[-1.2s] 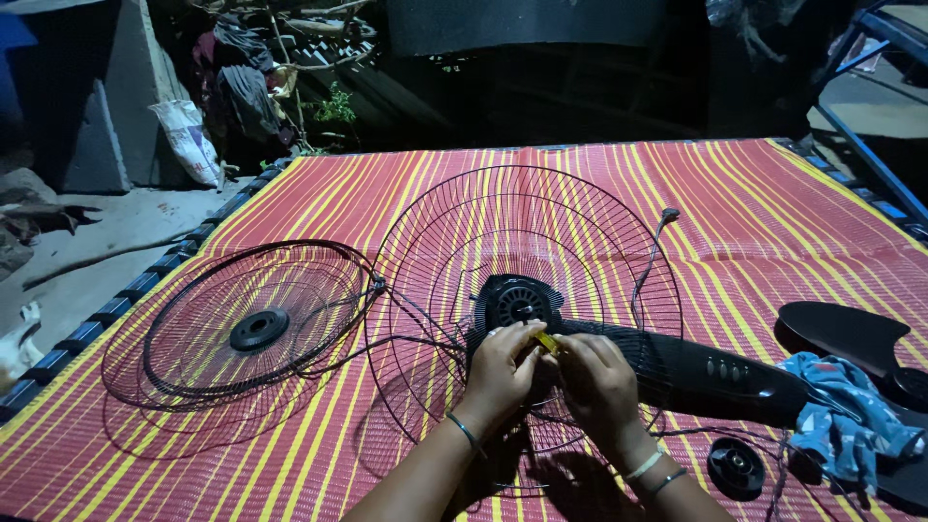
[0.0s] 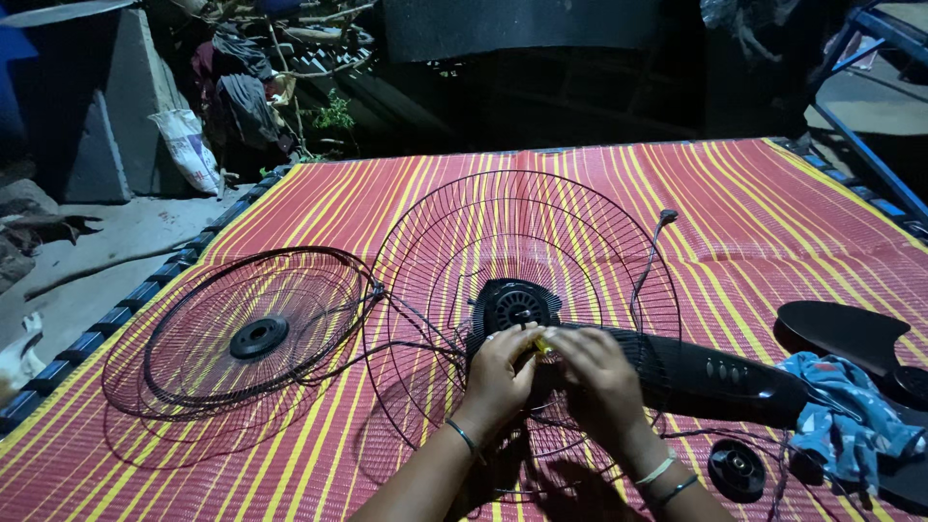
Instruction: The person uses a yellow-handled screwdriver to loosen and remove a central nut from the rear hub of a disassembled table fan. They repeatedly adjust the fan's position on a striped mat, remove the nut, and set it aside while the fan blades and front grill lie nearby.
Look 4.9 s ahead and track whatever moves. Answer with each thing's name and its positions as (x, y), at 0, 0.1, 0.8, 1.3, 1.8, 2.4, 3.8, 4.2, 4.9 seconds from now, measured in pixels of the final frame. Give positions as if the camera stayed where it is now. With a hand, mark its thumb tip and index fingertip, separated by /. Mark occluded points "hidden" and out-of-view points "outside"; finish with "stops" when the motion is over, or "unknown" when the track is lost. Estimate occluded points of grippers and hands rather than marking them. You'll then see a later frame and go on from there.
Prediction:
left hand: (536, 357)/(541, 328) (536, 357)/(540, 328) (533, 356)/(538, 326) (533, 357)/(539, 323) (533, 357)/(535, 320) (532, 358)/(532, 315) (500, 339)/(502, 311) (504, 342)/(513, 322) (511, 359)/(521, 334)
right hand: (565, 367)/(551, 337) (557, 368)/(546, 343) (557, 362)/(557, 332) (546, 363)/(551, 326) (546, 368)/(555, 324) (540, 367)/(556, 324) (573, 359)/(574, 335) (559, 363)/(556, 339) (544, 363)/(560, 324)

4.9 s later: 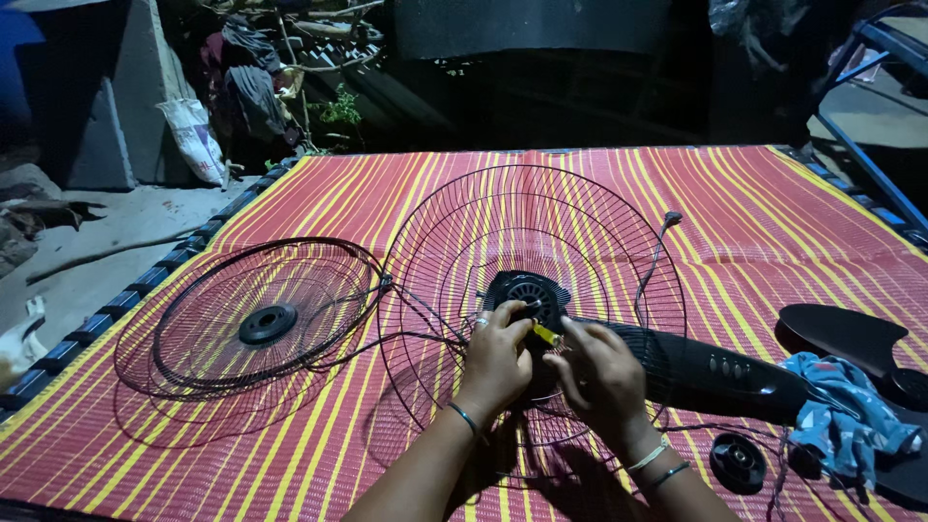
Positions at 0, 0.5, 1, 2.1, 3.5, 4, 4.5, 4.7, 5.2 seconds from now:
yellow-handled screwdriver: (545, 334) (536, 340) (539, 339) (535, 333) (536, 339) (528, 340) (529, 332) (533, 334) (537, 339)
right hand: (552, 353)/(569, 315) (549, 360)/(555, 322) (549, 359)/(548, 337) (546, 367)/(532, 337) (544, 364)/(544, 333) (546, 373)/(529, 343) (538, 373)/(527, 342) (538, 373)/(528, 347) (535, 364)/(549, 339)

